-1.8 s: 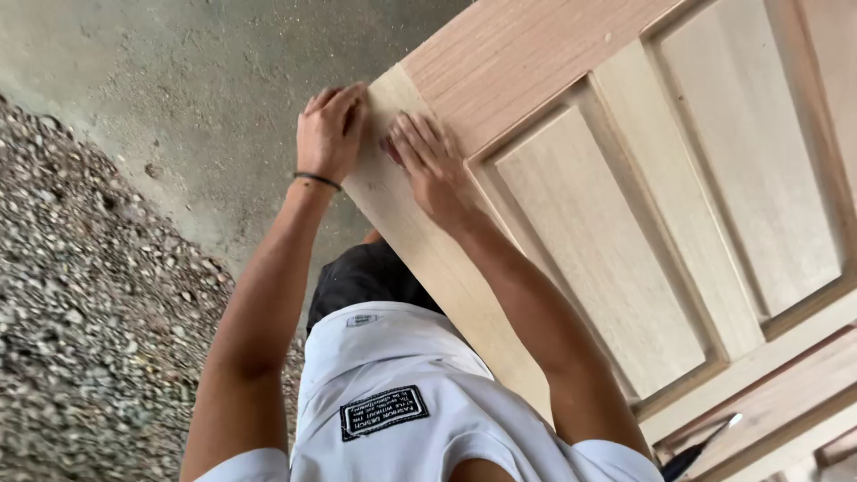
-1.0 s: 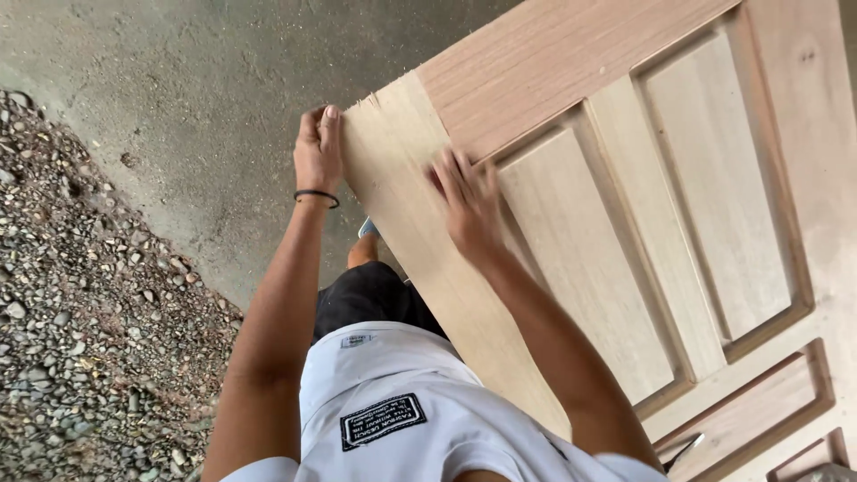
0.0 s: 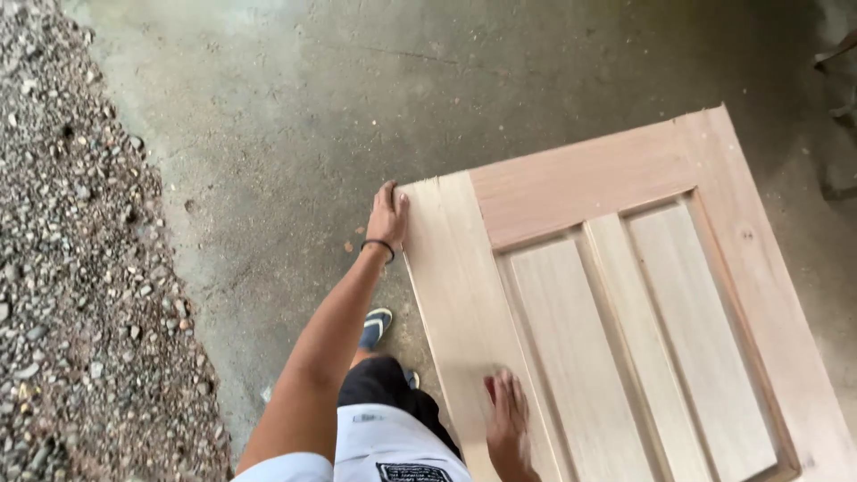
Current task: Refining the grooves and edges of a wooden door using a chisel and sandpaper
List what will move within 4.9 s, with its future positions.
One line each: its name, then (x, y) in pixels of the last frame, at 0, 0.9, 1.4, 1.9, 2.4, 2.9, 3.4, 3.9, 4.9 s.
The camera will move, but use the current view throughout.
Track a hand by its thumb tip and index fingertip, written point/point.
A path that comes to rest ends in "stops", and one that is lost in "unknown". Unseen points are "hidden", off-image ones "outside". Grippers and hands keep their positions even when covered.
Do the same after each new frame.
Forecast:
red sandpaper piece: (491, 388) (434, 233) (444, 304) (426, 322) (393, 242) (372, 198) (450, 434) (469, 466) outside
left hand: (403, 195)/(394, 182) (398, 192)/(395, 186) (304, 258)/(306, 264) (276, 318)/(272, 319) (282, 333)/(280, 333) (277, 321)/(280, 322) (307, 358)/(304, 355) (408, 258)/(410, 257) (387, 233)/(381, 219)
right hand: (496, 406)/(499, 378) (434, 237)/(437, 220) (448, 313)/(446, 294) (429, 331)/(429, 311) (392, 254)/(392, 232) (390, 207)/(375, 183) (452, 436)/(452, 420) (448, 387)/(439, 360) outside

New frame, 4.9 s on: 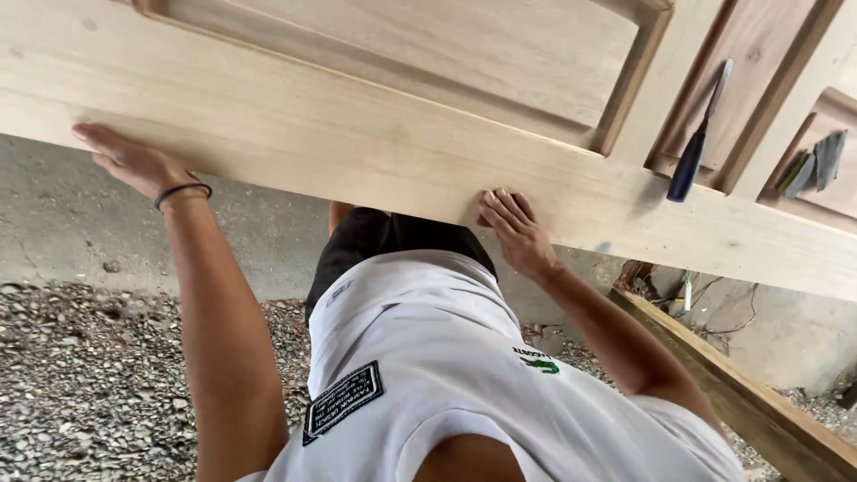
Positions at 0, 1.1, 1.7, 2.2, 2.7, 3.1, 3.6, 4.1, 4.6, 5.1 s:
red sandpaper piece: (485, 218) (253, 123) (352, 122) (424, 131) (301, 92) (420, 119) (547, 148) (655, 173) (556, 162) (444, 149)
left hand: (87, 138)/(74, 128) (80, 130)/(81, 130) (80, 128)/(73, 126) (82, 129)/(76, 127) (67, 112)/(12, 28) (315, 61)/(262, 11) (396, 87)/(368, 39) (399, 94)/(373, 41) (384, 96)/(376, 34) (384, 92)/(376, 30)
right hand: (497, 222)/(482, 206) (275, 131)/(238, 103) (365, 136)/(350, 107) (439, 141)/(422, 121) (316, 108)/(295, 76) (577, 157)/(586, 144) (619, 190)/(639, 168) (658, 176)/(669, 161) (554, 179)/(576, 146) (453, 187)/(452, 137)

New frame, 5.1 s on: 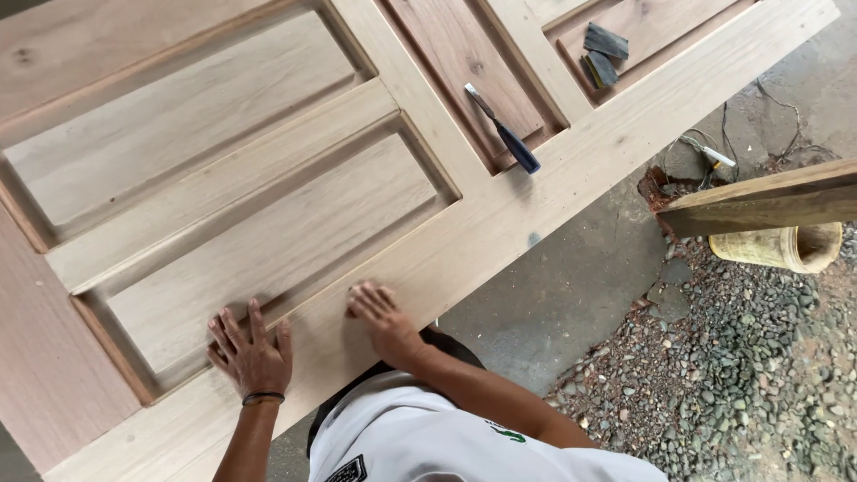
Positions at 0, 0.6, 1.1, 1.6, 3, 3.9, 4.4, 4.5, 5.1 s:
red sandpaper piece: (352, 309) hidden hidden hidden hidden (449, 256) (476, 210) hidden hidden
blue-handled chisel: (501, 129) (501, 129) (501, 129) (501, 129) (501, 129) (489, 123) (425, 107) (418, 117) (451, 143)
left hand: (282, 324)/(252, 301) (280, 328)/(248, 309) (293, 343)/(271, 315) (303, 341)/(279, 313) (473, 228)/(461, 201) (515, 131)/(488, 110) (449, 112)/(432, 92) (443, 121)/(425, 100) (475, 143)/(458, 123)
right hand: (383, 320)/(347, 300) (401, 276)/(390, 258) (460, 223)/(468, 205) (489, 247)/(485, 229) (582, 192)/(576, 183) (460, 258)/(449, 250) (496, 224)/(480, 198) (530, 200)/(513, 173) (584, 162)/(570, 134)

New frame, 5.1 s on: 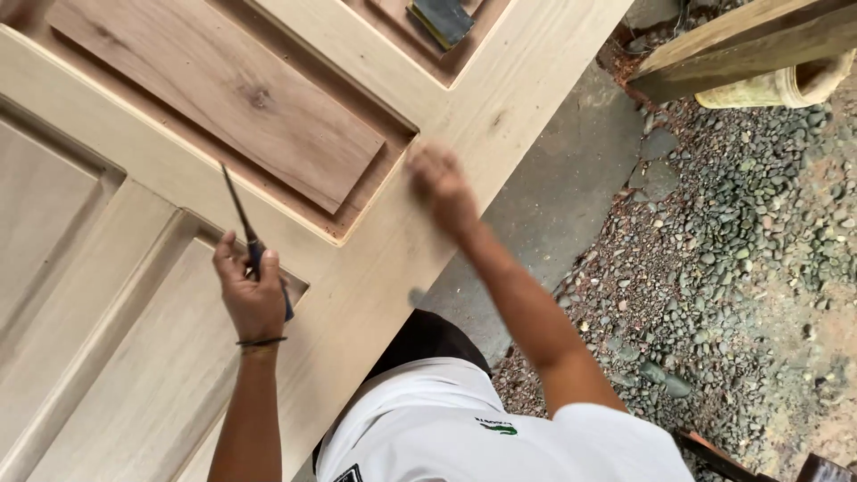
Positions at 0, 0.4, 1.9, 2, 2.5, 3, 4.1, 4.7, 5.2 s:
red sandpaper piece: hidden hidden (346, 249) (347, 245) (348, 222) (272, 347) outside outside outside
blue-handled chisel: (253, 242) (269, 173) (269, 187) stops
left hand: (269, 252)/(234, 234) (284, 214)/(247, 190) (303, 332)/(285, 326) (293, 343)/(277, 339) (238, 417)/(221, 418) outside outside outside outside
right hand: (447, 179)/(411, 156) (410, 194)/(397, 175) (371, 244)/(347, 238) (394, 211)/(367, 211) (370, 235)/(341, 234) (287, 347)/(266, 350) outside outside outside

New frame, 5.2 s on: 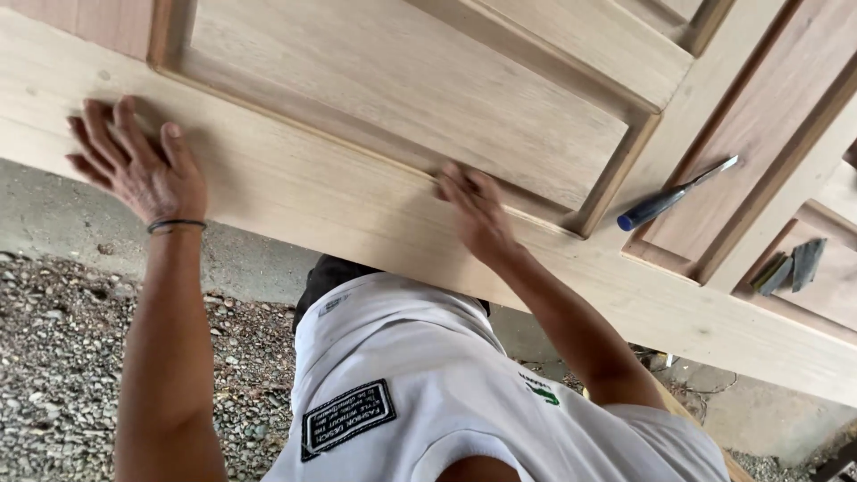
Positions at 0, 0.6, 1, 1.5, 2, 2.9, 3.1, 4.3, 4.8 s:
red sandpaper piece: (441, 189) (331, 145) (287, 128) (183, 67) (539, 214) (383, 156) (192, 80) (139, 79) (526, 219)
left hand: (165, 124)/(118, 94) (170, 124)/(112, 95) (168, 126)/(110, 94) (181, 113)/(123, 80) (345, 131)/(304, 92) (221, 115)/(176, 77) (153, 105)/(79, 70) (152, 106)/(83, 70) (350, 170)/(347, 141)
right hand: (447, 179)/(433, 176) (336, 148)/(332, 143) (283, 128)/(279, 121) (190, 69)/(196, 74) (539, 210)/(532, 204) (392, 166)/(377, 152) (213, 90)/(191, 80) (144, 76)/(136, 85) (526, 221)/(513, 214)

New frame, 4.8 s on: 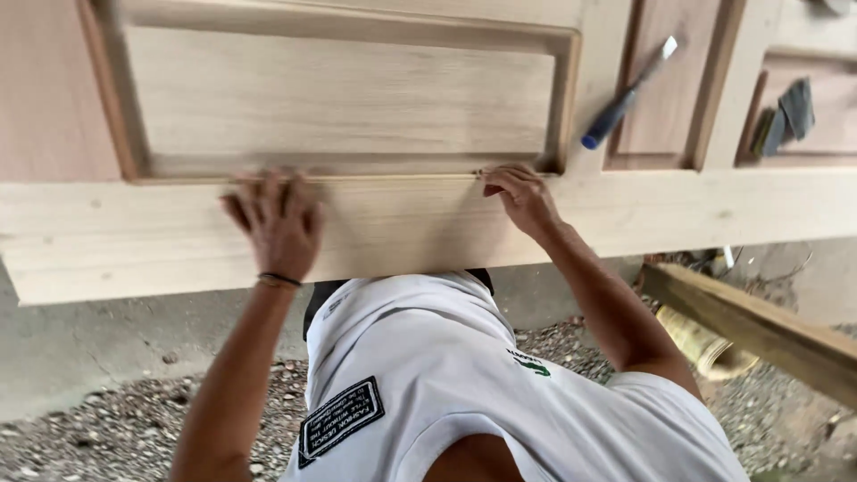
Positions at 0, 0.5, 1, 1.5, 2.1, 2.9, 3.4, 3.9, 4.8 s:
red sandpaper piece: (486, 182) (347, 133) (403, 162) (544, 168) (538, 164) (527, 173) (550, 169) (539, 132) (512, 45)
blue-handled chisel: (629, 94) (629, 94) (629, 94) (629, 94) (629, 94) (629, 94) (629, 94) (629, 94) (498, 180)
left hand: (315, 205)/(301, 182) (376, 143)/(364, 134) (419, 167)/(413, 159) (548, 172)/(546, 161) (553, 168)/(552, 159) (540, 177)/(539, 171) (556, 177)/(554, 169) (575, 146)/(574, 143) (528, 172)/(533, 167)
right hand: (488, 184)/(472, 183) (381, 182)/(381, 151) (595, 202)/(616, 187) (602, 205)/(624, 190) (606, 202)/(627, 187) (605, 202)/(628, 185) (604, 203)/(626, 186) (641, 116)/(645, 116) (460, 191)/(460, 187)

